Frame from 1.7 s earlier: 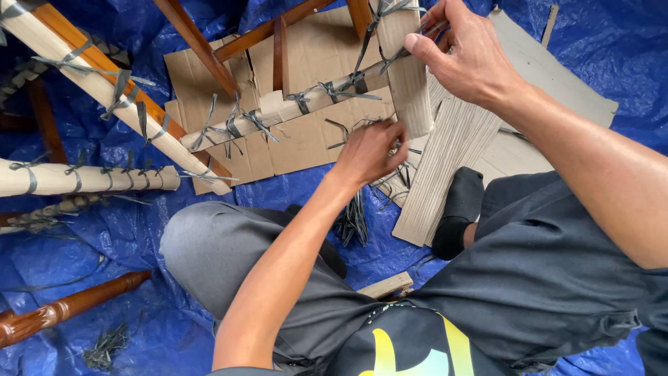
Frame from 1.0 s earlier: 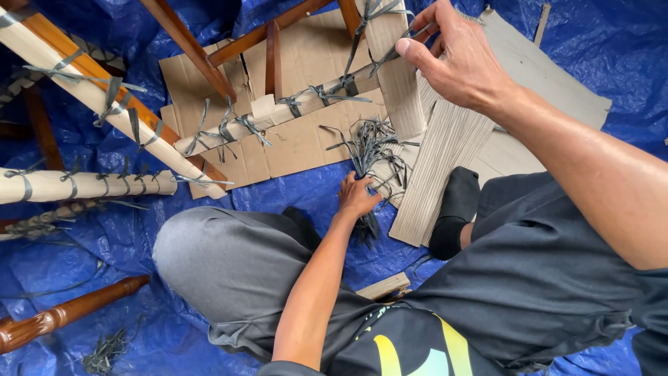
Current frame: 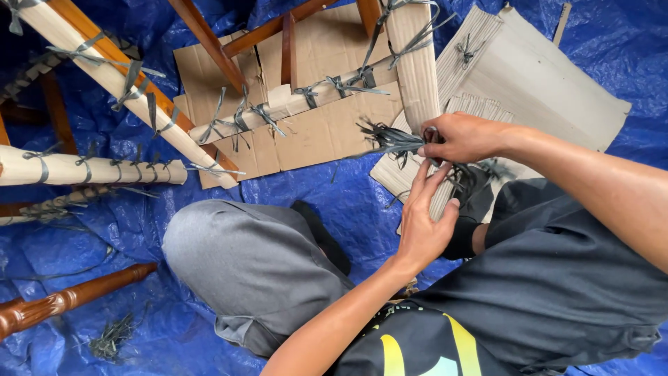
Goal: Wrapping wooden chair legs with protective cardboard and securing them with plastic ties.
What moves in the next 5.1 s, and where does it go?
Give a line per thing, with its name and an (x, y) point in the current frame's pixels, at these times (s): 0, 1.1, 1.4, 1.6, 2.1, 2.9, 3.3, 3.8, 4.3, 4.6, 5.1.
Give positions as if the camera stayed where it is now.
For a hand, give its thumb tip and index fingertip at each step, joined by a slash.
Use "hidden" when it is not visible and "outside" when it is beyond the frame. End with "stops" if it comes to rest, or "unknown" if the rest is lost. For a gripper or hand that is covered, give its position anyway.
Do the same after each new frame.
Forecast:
bundle of grey plastic ties: (430, 146) (416, 155) (411, 170) stops
single grey plastic tie: (378, 151) (302, 125) (304, 86) (343, 48) outside outside outside outside outside outside outside
left hand: (453, 203)/(446, 164) (247, 124)/(262, 120) (263, 73)/(275, 73) (341, 40)/(344, 37) outside outside outside outside outside outside outside
right hand: (421, 154)/(431, 153) (422, 161)/(428, 158) (398, 109)/(395, 107) (394, 69)/(368, 84) outside outside outside outside outside outside outside

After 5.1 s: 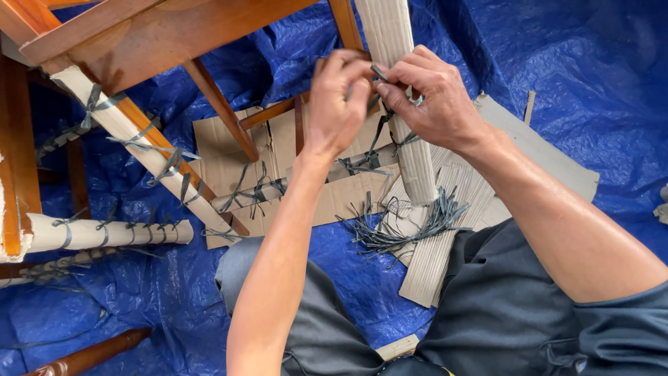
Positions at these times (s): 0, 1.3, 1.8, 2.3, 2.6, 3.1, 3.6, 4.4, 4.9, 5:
left hand: (362, 79)/(373, 71) (375, 73)/(374, 91) (345, 66)/(348, 85) (359, 73)/(356, 80) (354, 68)/(352, 76) (351, 69)/(349, 79) (378, 78)/(368, 81) (361, 79)/(356, 76) (341, 79)/(354, 57) (360, 81)/(369, 60)
right hand: (380, 89)/(387, 86) (388, 90)/(394, 88) (407, 73)/(422, 78) (384, 59)/(392, 61) (398, 77)/(387, 69) (389, 77)/(384, 69) (382, 58)/(392, 54) (378, 64)/(384, 66) stops

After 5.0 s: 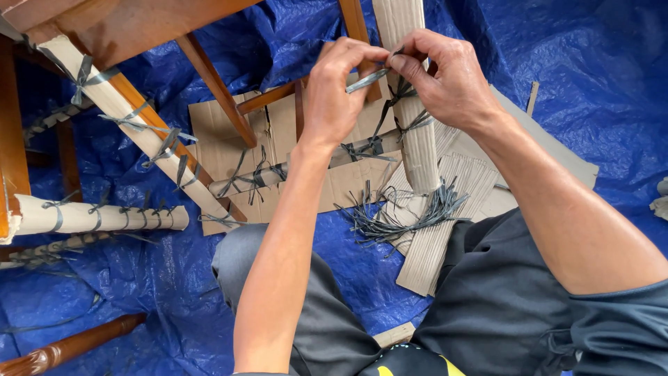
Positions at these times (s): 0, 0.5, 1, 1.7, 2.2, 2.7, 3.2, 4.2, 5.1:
bundle of grey plastic ties: (410, 226) (410, 226) (410, 226) (410, 226) (410, 226) (412, 216) (426, 208) (419, 117) (403, 125)
single grey plastic tie: (384, 69) (393, 68) (390, 56) (400, 63) (405, 62) (409, 62) stops
left hand: (370, 74)/(382, 52) (389, 69)/(384, 58) (383, 59)/(382, 50) (375, 56)/(375, 51) (399, 162)/(401, 156) (410, 240)/(408, 231) (422, 228)/(420, 221) (362, 110)/(352, 91) (388, 103)/(388, 105)
right hand: (392, 59)/(398, 60) (402, 69)/(404, 59) (408, 64)/(405, 53) (422, 69)/(433, 72) unknown

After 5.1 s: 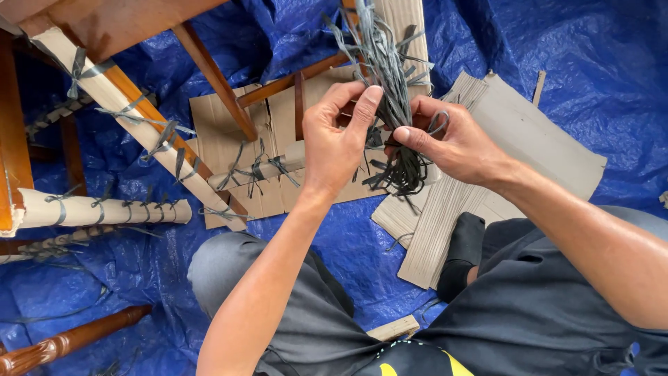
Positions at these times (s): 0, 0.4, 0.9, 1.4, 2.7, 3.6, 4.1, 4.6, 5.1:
bundle of grey plastic ties: (395, 117) (397, 120) (395, 127) (374, 204) (395, 224) stops
single grey plastic tie: (350, 52) (337, 51) (304, 43) (209, 44) (347, 20) (360, 17) outside outside (373, 18)
left hand: (379, 94)/(380, 96) (359, 82)/(360, 74) (331, 53)/(330, 52) (144, 17)/(152, 16) (361, 3)/(378, 4) (344, 29)/(347, 22) (371, 27)/(366, 13) outside (357, 13)/(364, 26)
right hand: (399, 133)/(393, 129) (398, 135)/(395, 134) (395, 140)/(399, 145) (388, 213)/(396, 203) (420, 12)/(402, 0) (452, 0)/outside outside (386, 9)/(386, 3) (392, 12)/(391, 5)

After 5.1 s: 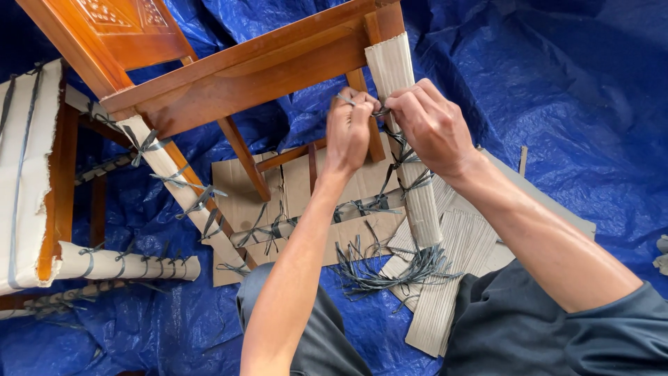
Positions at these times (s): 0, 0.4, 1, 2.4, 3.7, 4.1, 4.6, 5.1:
single grey plastic tie: (380, 109) (380, 112) (385, 98) (384, 99) (411, 108) stops
left hand: (366, 103)/(372, 111) (370, 97)/(385, 101) (356, 106)/(360, 113) (380, 103)/(382, 89) (354, 99)/(348, 85) (275, 232)/(268, 219) outside (245, 369)/(251, 373)
right hand: (395, 107)/(394, 104) (391, 112)/(391, 108) (409, 89)/(416, 94) (386, 99)/(392, 97) (423, 111)/(439, 96) (513, 172)/(518, 163) (645, 373)/(660, 369) outside

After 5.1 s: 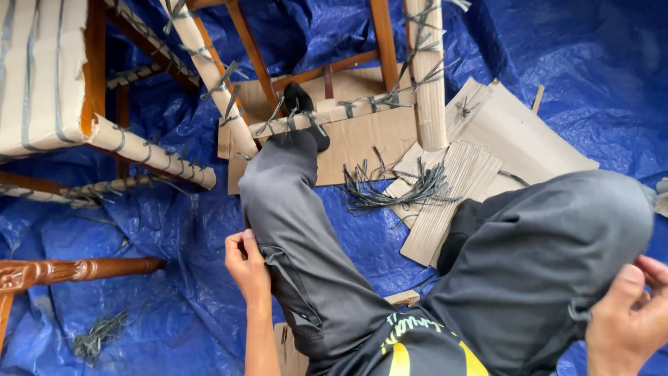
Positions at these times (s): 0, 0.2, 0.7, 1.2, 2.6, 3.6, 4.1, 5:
bundle of grey plastic ties: (399, 196) (399, 196) (399, 196) (399, 196) (374, 186) (412, 161) (446, 160) (455, 157)
short grey plastic scrap: hidden hidden hidden hidden hidden hidden (403, 197) (384, 120)
left hand: (249, 234)/(253, 241) (248, 237)/(253, 243) (242, 243)/(243, 242) (248, 240)/(242, 237) (379, 184)/(376, 196) (373, 146)/(369, 148) (399, 192)/(401, 189) (377, 129)/(377, 117)
right hand: (627, 282)/(635, 275) (630, 300)/(617, 299) (605, 278)/(601, 278) (591, 215)/(592, 226) (410, 170)/(413, 162) (411, 172)/(409, 176) (440, 164)/(437, 167) (445, 164)/(444, 168)

